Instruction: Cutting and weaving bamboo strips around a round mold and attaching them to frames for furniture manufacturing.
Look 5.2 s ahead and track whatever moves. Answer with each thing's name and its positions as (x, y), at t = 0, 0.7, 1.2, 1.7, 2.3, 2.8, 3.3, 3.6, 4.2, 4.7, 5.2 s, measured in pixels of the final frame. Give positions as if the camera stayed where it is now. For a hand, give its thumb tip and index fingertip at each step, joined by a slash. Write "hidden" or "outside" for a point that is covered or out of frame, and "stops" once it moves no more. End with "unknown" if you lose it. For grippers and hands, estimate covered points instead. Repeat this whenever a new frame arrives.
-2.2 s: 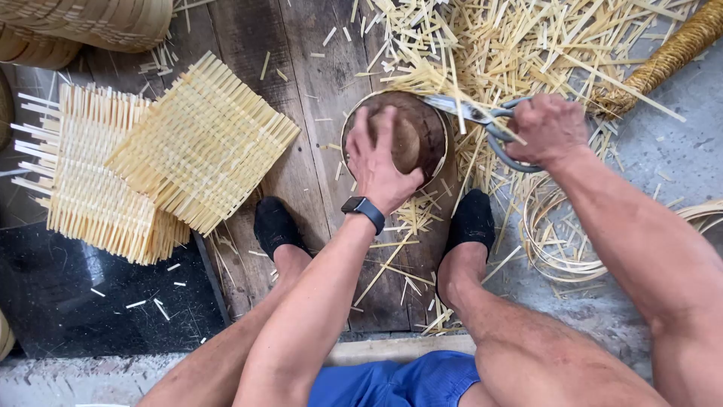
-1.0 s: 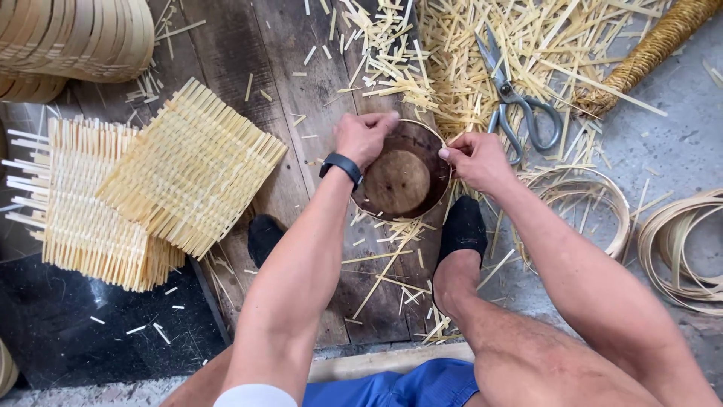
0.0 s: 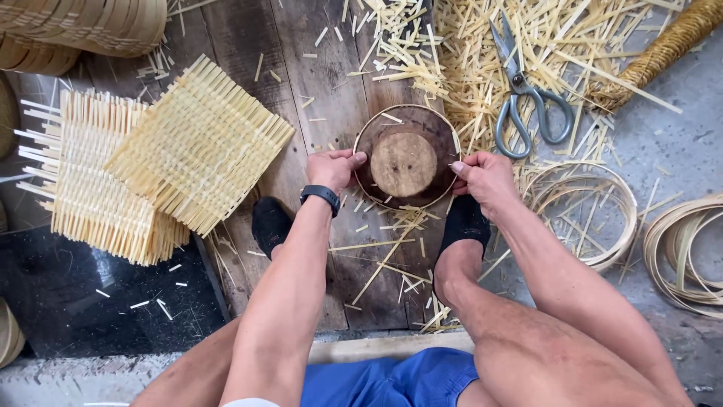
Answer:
round dark wooden mold: (406, 156) (402, 149) (417, 149) (445, 166) (475, 158) (491, 165) (416, 172) (382, 159) hidden hidden hidden
round woven bamboo tray: (407, 157) (402, 150) (413, 133) (363, 154) (355, 165) (308, 4) hidden hidden hidden hidden hidden
woven bamboo mat: (200, 145) (200, 145) (200, 145) (200, 145) (200, 145) (200, 145) (200, 145) (200, 145) (357, 151) (371, 148) (372, 147)
left hand: (364, 154)/(356, 152) (380, 181)/(383, 183) (406, 147)/(394, 127) (319, 129)/(327, 161) (299, 148)/(300, 145) (280, 77)/(299, 84) (383, 164)/(380, 158) (283, 173)/(253, 130) (341, 206)/(356, 187) (318, 158)/(308, 148) (327, 156)/(304, 146)
right hand: (454, 164)/(457, 168) (442, 175)/(437, 182) (394, 190)/(431, 155) (459, 189)/(445, 155) (491, 181)/(480, 148) (505, 190)/(489, 163) (458, 149)/(432, 147) (414, 166)/(411, 171) (439, 130)/(421, 133) (414, 143)/(426, 132) (575, 154)/(594, 147)

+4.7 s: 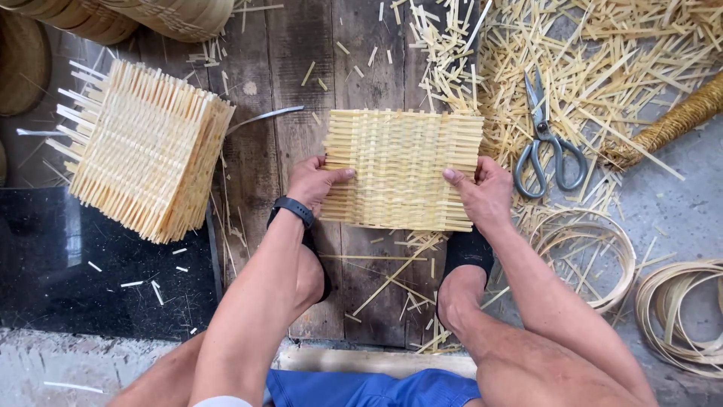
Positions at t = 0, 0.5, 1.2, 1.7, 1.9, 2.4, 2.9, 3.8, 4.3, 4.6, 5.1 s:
thin bamboo hoop: hidden hidden (679, 139) (508, 257) (475, 258) (493, 256) (459, 172) (407, 162) (409, 165) stops
left hand: (352, 170)/(342, 159) (361, 170)/(338, 157) (535, 199)/(539, 163) (474, 174)/(498, 178) (434, 126)/(449, 204) (421, 135)/(434, 199) (368, 110)/(394, 124) (356, 151)/(356, 142) (355, 159)/(357, 147) (359, 163)/(358, 151) (363, 162)/(359, 157)
right hand: (447, 171)/(458, 163) (590, 207)/(608, 203) (621, 198)/(638, 182) (486, 197)/(493, 178) (452, 204)/(450, 190) (463, 185)/(468, 194) (558, 104)/(531, 136) (460, 155)/(468, 148) (464, 158)/(467, 154) stops

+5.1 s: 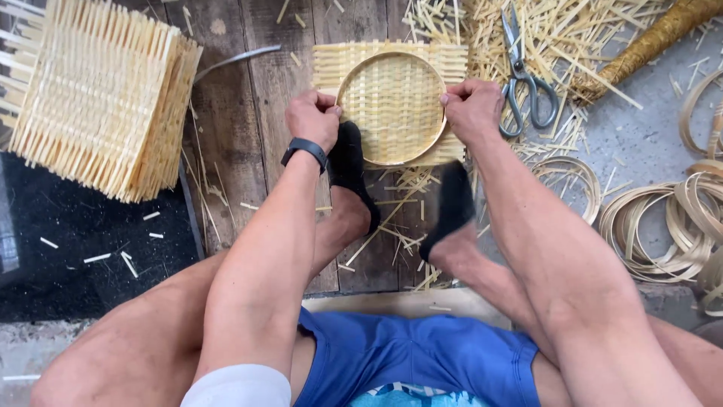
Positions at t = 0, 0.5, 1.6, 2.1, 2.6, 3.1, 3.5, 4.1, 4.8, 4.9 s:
woven bamboo mat: (390, 105) (396, 108) (405, 104) (402, 101) (397, 102) (405, 102) (411, 102) (399, 105) (402, 105) (416, 96)
thin bamboo hoop: (391, 109) (396, 113) (405, 108) (399, 106) (392, 106) (400, 107) (403, 115) (393, 114) (395, 111) (406, 100)
left hand: (337, 110)/(332, 104) (343, 111)/(339, 103) (403, 42)/(401, 45) (394, 44)/(395, 45) (388, 45)/(388, 44) (395, 45)/(397, 45) (401, 54)/(402, 57) (392, 53)/(377, 79) (398, 81)/(391, 61) (410, 87)/(405, 55)
right hand: (444, 100)/(448, 98) (448, 103)/(458, 96) (401, 158)/(394, 177) (397, 163)/(397, 177) (383, 163)/(388, 163) (390, 161)/(395, 168) (421, 55)/(419, 50) (426, 43)/(425, 79) (540, 18)/(527, 25) (616, 28)/(629, 35)

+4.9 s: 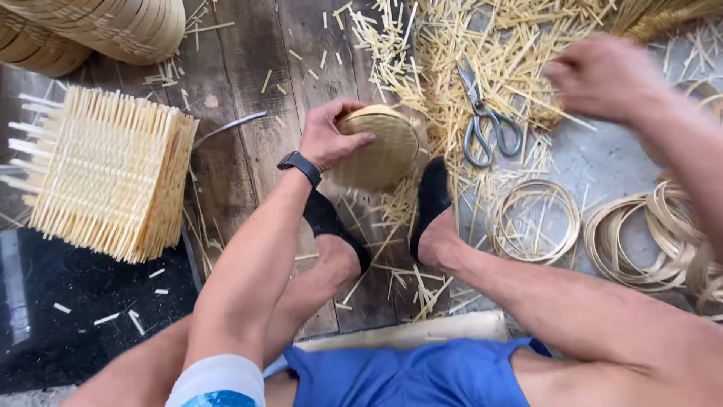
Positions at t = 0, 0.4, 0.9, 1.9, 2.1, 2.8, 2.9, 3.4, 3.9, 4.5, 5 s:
large metal scissors: (479, 110) (479, 110) (489, 124) (446, 137) (446, 132) (443, 140) (441, 143) (439, 139) (442, 142) (450, 139) (451, 141)
round dark wooden mold: hidden (363, 148) (371, 141) (375, 159) (378, 161) (382, 166) (378, 167) (385, 166) (380, 163) stops
woven bamboo mat: (373, 149) (365, 149) (371, 140) (376, 157) (378, 161) (382, 166) (379, 166) (386, 166) (381, 162) (377, 155) (378, 157)
thin bamboo hoop: (372, 148) hidden hidden hidden hidden hidden hidden (385, 166) (380, 163) stops
left hand: (373, 137)/(366, 110) (372, 198)/(377, 186) (393, 171)/(380, 111) (395, 185)/(380, 122) (394, 190)/(389, 127) (395, 199)/(396, 134) (391, 204)/(396, 135) (399, 205)/(400, 138) (397, 198)/(391, 134) (397, 201)/(391, 135) (400, 192)/(382, 127)
right hand: (547, 70)/(562, 73) (487, 155)/(498, 145) (477, 162)/(485, 154) (466, 151)/(472, 148) (451, 154)/(473, 135) (443, 163)/(471, 141) (452, 158)/(469, 148) (446, 162)/(469, 142) (459, 157)/(471, 144) (468, 151)/(480, 149) (470, 154)/(485, 151)

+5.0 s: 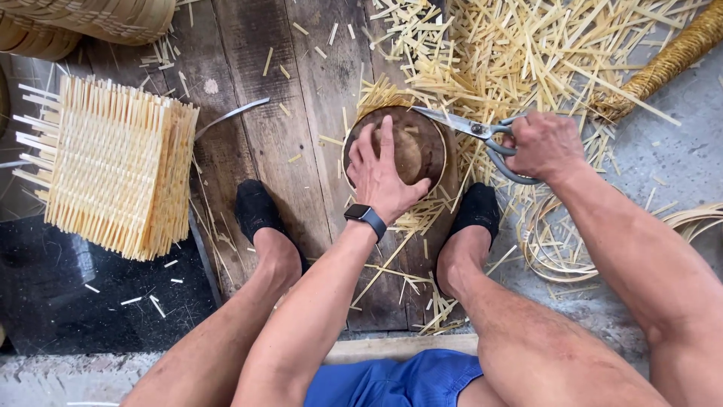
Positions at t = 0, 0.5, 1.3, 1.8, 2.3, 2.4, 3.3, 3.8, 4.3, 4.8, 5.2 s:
large metal scissors: (482, 131) (477, 130) (462, 129) (525, 93) (520, 87) stops
round dark wooden mold: (395, 154) (399, 158) (399, 167) (412, 168) (416, 172) (416, 171) (414, 161) (412, 147) (429, 160) (415, 178) (446, 147)
woven bamboo mat: (395, 153) (399, 158) hidden hidden hidden hidden hidden hidden (422, 133) (343, 156) (360, 168)
thin bamboo hoop: (395, 154) (399, 158) (399, 167) (412, 168) (415, 172) (414, 172) (413, 163) (412, 147) (423, 134) (343, 156) (359, 168)
left hand: (420, 190)/(400, 120) (425, 184)/(395, 120) (394, 206)/(431, 152) (409, 147)/(385, 120) (432, 119)/(419, 117) (433, 118)/(420, 116) (369, 172)/(372, 171) (391, 182)/(388, 174) (412, 131)/(407, 126) (283, 133)/(304, 144) (329, 198)/(330, 200)
right hand: (506, 143)/(526, 139) (504, 146)/(521, 135) (479, 154)/(504, 124) (513, 137)/(538, 111) (452, 152)/(456, 149) (452, 151)/(457, 148) (460, 169)/(455, 173) (449, 167)/(444, 175) (402, 181)/(439, 153) (465, 180)/(457, 137) (499, 160)/(506, 131)

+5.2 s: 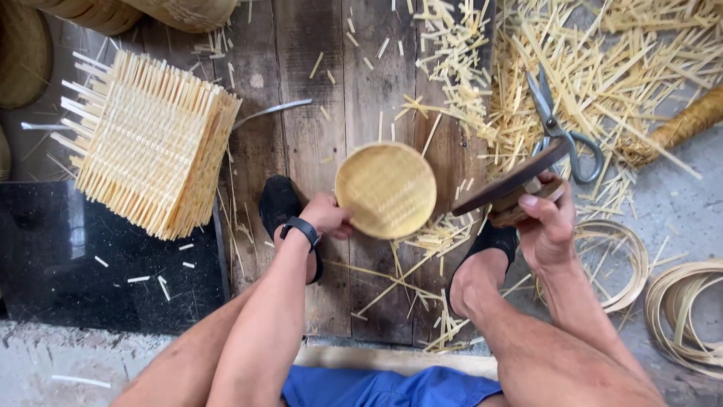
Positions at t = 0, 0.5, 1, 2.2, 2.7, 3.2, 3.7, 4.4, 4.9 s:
round dark wooden mold: (513, 181) (497, 177) (408, 177) (419, 196) (419, 196) (419, 196) (419, 196) hidden hidden
woven bamboo mat: (146, 141) (146, 141) (146, 141) (177, 144) (143, 122) (300, 69) (486, 153) (429, 161) (426, 162)
woven bamboo mat: hidden hidden hidden hidden hidden (354, 121) (346, 123) (322, 44) (322, 44)
left hand: (351, 214)/(351, 216) (413, 138)/(415, 155) (324, 149)/(309, 123) (263, 189)/(204, 143) (170, 138)/(173, 98) (278, 142)/(283, 108) (355, 192)/(359, 143) (372, 165)/(356, 152) (373, 174)/(361, 163)
right hand: (531, 204)/(540, 178) (516, 206)/(510, 177) (462, 181)/(452, 184) (469, 184)/(456, 194) (481, 180)/(470, 185) (500, 171)/(482, 175) (530, 174)/(538, 142) (464, 162)/(476, 149) (466, 174)/(474, 155)

